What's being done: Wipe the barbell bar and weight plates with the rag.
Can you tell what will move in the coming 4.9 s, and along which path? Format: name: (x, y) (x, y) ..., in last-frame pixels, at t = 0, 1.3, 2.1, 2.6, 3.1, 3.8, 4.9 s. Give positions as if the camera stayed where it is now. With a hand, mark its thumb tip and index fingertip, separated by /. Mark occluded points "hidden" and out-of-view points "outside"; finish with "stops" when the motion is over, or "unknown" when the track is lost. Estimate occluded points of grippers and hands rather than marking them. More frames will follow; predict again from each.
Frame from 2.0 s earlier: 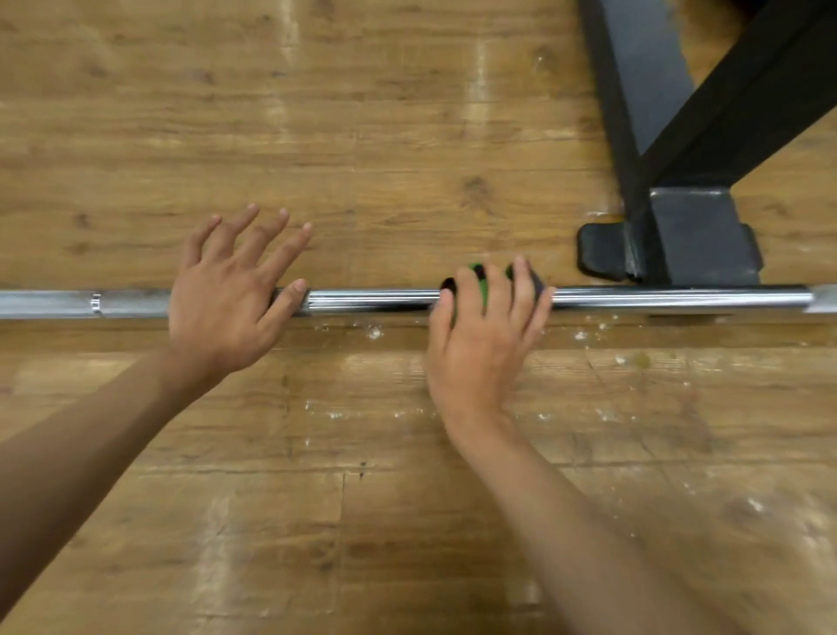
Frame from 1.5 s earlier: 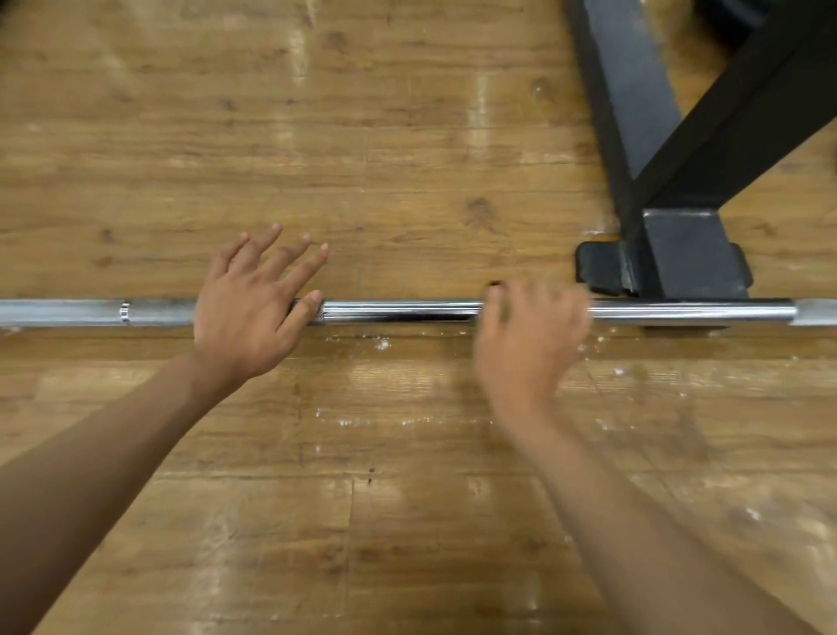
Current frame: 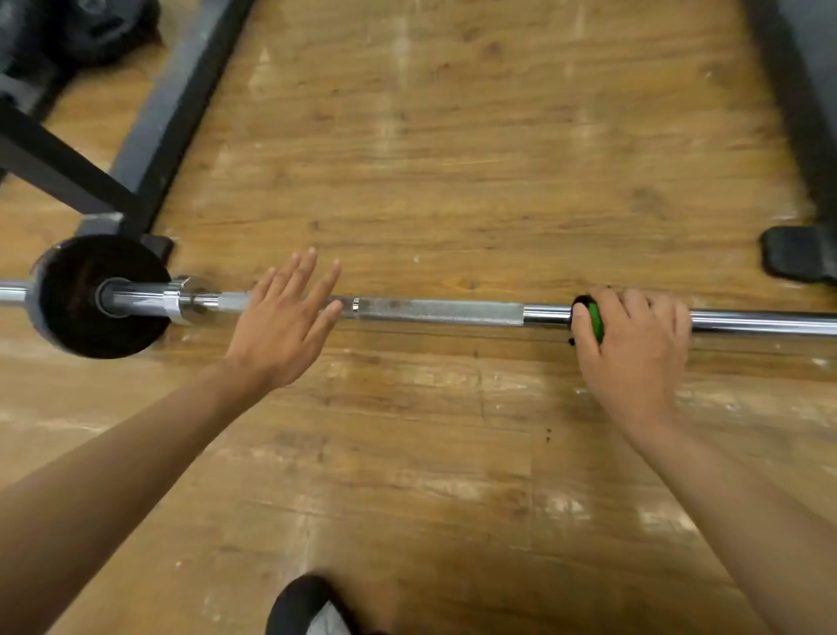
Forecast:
green rag with black trim: (591, 321) (466, 320) (383, 358) (373, 388) (360, 432) (437, 397) (370, 288)
steel barbell with black weight plate: (445, 312) (360, 316) (346, 349) (337, 397) (322, 427) (343, 400) (354, 286)
left hand: (338, 300)/(333, 262) (326, 288)/(318, 260) (314, 325)/(306, 287) (302, 383)/(296, 336) (296, 420)/(287, 367) (302, 385)/(294, 338) (329, 263)/(325, 228)
right hand: (592, 300)/(600, 296) (456, 310)/(472, 299) (377, 340)/(392, 335) (377, 407)/(372, 373) (396, 446)/(347, 419) (443, 408)/(417, 381) (374, 289)/(365, 250)

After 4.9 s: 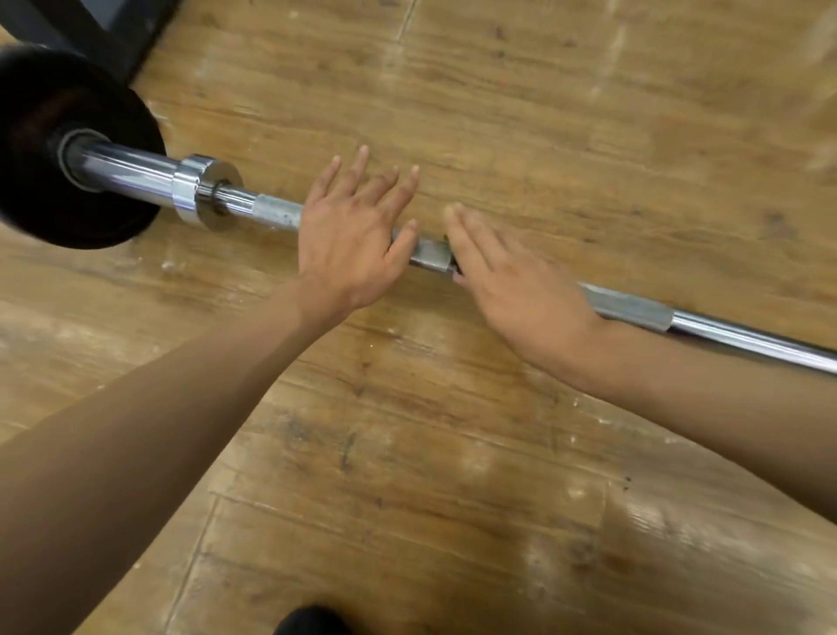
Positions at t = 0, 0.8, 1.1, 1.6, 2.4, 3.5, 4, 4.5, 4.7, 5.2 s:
green rag with black trim: (456, 264) (535, 216) (528, 212) (584, 258) (444, 334) (510, 603) (526, 570) (541, 495) (583, 490) (633, 400)
steel barbell with black weight plate: (432, 255) (465, 207) (466, 208) (462, 233) (421, 343) (387, 539) (393, 504) (415, 429) (424, 390) (446, 301)
left hand: (407, 216)/(404, 164) (437, 167)/(436, 115) (433, 169)/(435, 119) (428, 200)/(429, 141) (392, 337)/(394, 266) (335, 564)/(338, 473) (348, 522)/(351, 436) (369, 428)/(368, 357) (381, 378)/(380, 323) (403, 263)/(407, 235)
right hand: (465, 268)/(461, 211) (535, 212)/(556, 158) (533, 223)/(553, 171) (595, 243)/(601, 224) (463, 337)/(465, 337) (553, 557)/(546, 573) (567, 529)/(555, 535) (591, 451)/(582, 458) (519, 373)/(513, 393) (564, 297)/(559, 320)

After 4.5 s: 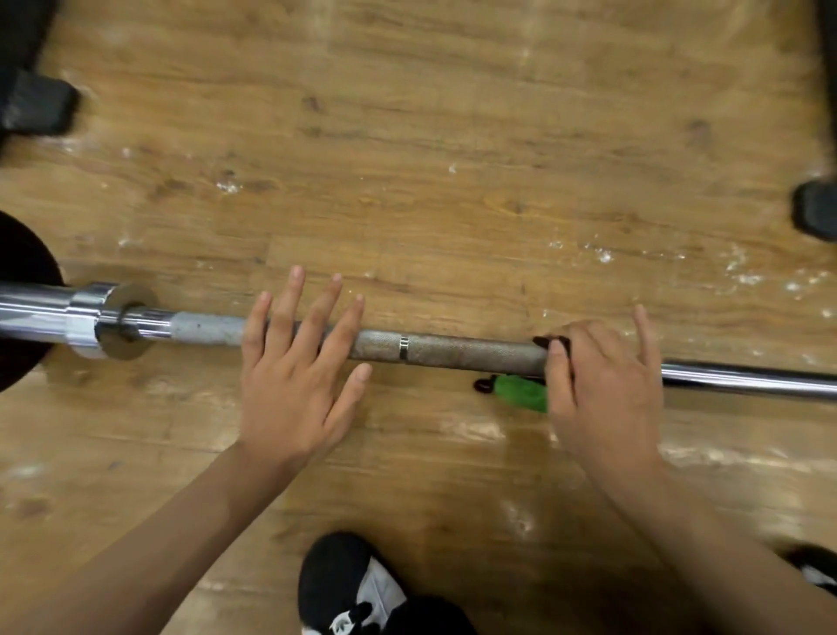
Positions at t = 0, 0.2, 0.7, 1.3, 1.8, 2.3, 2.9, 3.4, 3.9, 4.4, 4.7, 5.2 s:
green rag with black trim: (526, 388) (561, 373) (593, 292) (444, 145) (433, 106) (529, 135) (439, 112) (520, 269) (465, 293) (467, 289) (472, 279) (279, 194)
steel barbell with black weight plate: (405, 348) (409, 313) (416, 230) (418, 162) (415, 119) (426, 90) (420, 126) (411, 207) (408, 292) (413, 281) (408, 272) (276, 257)
left hand: (363, 351)/(351, 292) (368, 304)/(357, 259) (370, 197)/(369, 173) (388, 119)/(377, 91) (403, 75)/(381, 50) (408, 42)/(385, 16) (401, 85)/(385, 43) (391, 185)/(377, 133) (382, 290)/(369, 233) (352, 329)/(332, 219) (279, 283)/(273, 202) (167, 213)/(170, 159)
right hand: (563, 338)/(556, 351) (492, 281)/(489, 306) (523, 209)/(521, 236) (451, 139)/(454, 156) (440, 107)/(446, 114) (456, 77)/(467, 82) (449, 105)/(454, 121) (446, 196)/(453, 205) (471, 269)/(464, 282) (470, 266)/(468, 279) (480, 252)/(478, 261) (311, 135)/(284, 139)

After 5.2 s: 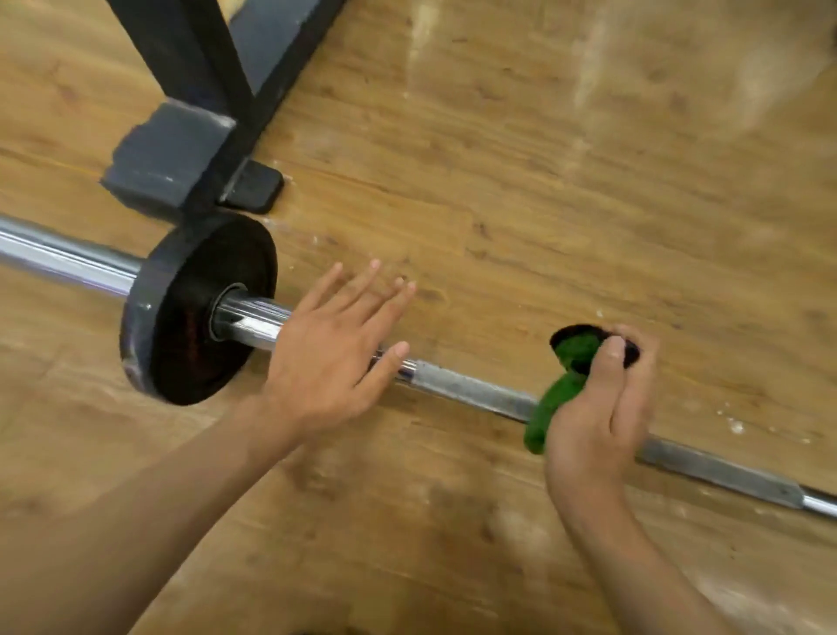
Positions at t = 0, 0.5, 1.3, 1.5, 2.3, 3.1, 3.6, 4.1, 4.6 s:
green rag with black trim: (570, 377) (451, 371) (533, 390) (423, 321) (402, 293) (429, 432) (378, 473) (405, 388) (479, 351)
steel barbell with black weight plate: (490, 397) (404, 367) (464, 374) (509, 379) (515, 367) (404, 443) (358, 493) (519, 458) (446, 357)
left hand: (403, 338)/(401, 282) (397, 356)/(398, 292) (383, 325)/(367, 278) (384, 315)/(374, 268) (389, 293)/(383, 262) (361, 407)/(355, 362) (359, 474)/(353, 396) (409, 384)/(391, 327) (431, 323)/(410, 286)
right hand: (621, 341)/(594, 337) (426, 360)/(438, 342) (525, 385)/(534, 358) (415, 328)/(425, 309) (413, 304)/(409, 308) (449, 467)/(440, 422) (389, 503)/(380, 465) (400, 432)/(401, 398) (478, 383)/(475, 342)

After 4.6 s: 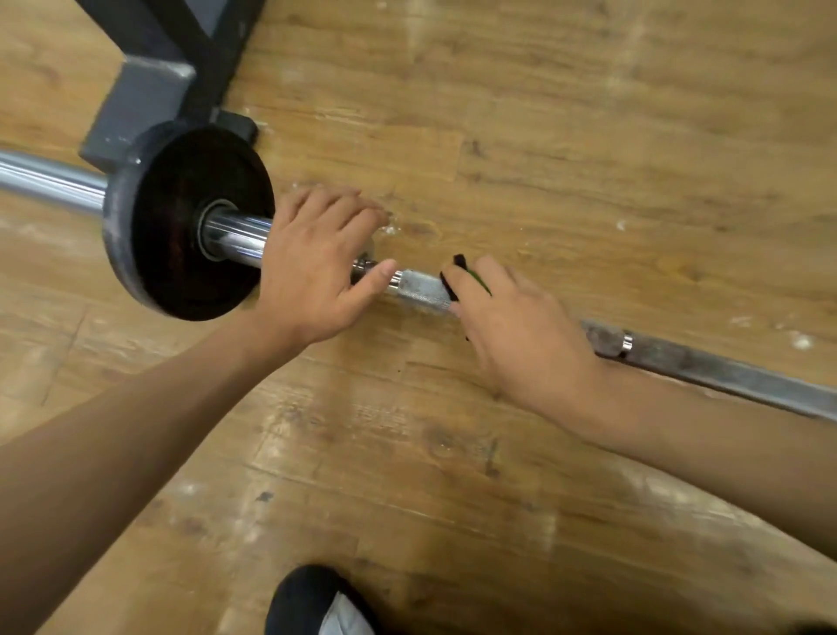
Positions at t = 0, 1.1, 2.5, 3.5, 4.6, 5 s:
green rag with black trim: (464, 280) (557, 238) (580, 352) (538, 385) (468, 366) (450, 385)
steel barbell with black weight plate: (425, 289) (499, 265) (492, 337) (463, 364) (425, 351) (405, 372)
left hand: (394, 251)/(380, 217) (419, 204)/(390, 206) (376, 292)/(360, 250) (406, 321)/(375, 282) (396, 319)/(363, 286) (384, 356)/(352, 301)
right hand: (467, 315)/(458, 270) (568, 239)/(567, 254) (574, 369)/(567, 321) (519, 377)/(517, 359) (447, 364)/(447, 342) (423, 394)/(431, 360)

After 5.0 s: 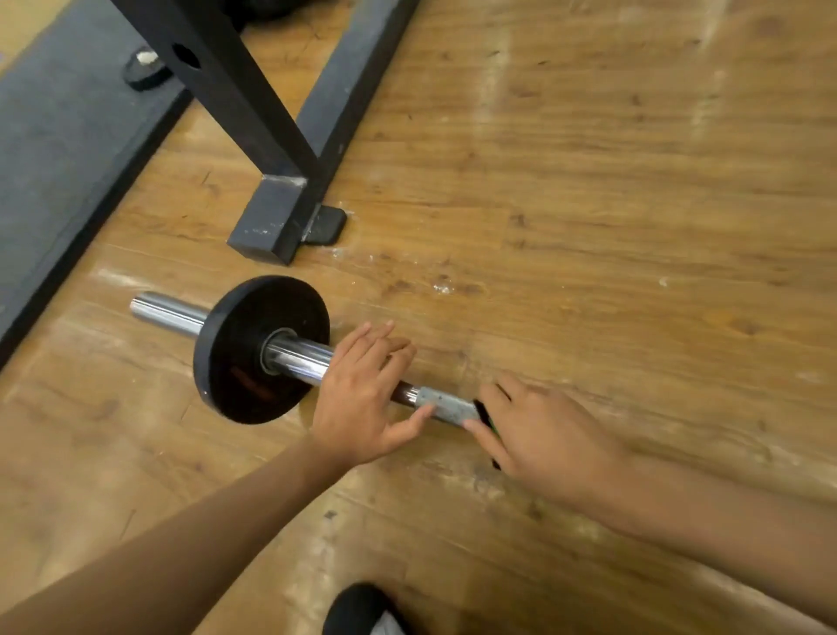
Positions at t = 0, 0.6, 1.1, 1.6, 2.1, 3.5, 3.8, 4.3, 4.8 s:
green rag with black trim: (485, 419) (454, 487) (457, 496) (441, 452) (450, 372) (461, 266) (462, 254) (459, 248) (467, 247)
steel barbell with black weight plate: (449, 407) (419, 467) (416, 479) (410, 447) (415, 369) (436, 264) (552, 280) (555, 274) (565, 274)
left hand: (431, 392)/(408, 347) (403, 486)/(384, 404) (386, 460)/(373, 393) (404, 423)/(386, 369) (397, 365)/(396, 315) (410, 230)/(424, 215) (420, 223)/(434, 209) (426, 215)/(432, 204) (427, 216)/(427, 201)
right hand: (459, 423)/(471, 398) (418, 490)/(437, 441) (437, 511)/(430, 457) (424, 479)/(425, 409) (440, 389)/(446, 344) (455, 254)/(471, 262) (450, 256)/(464, 244) (455, 263)/(460, 230) (462, 251)/(479, 236)

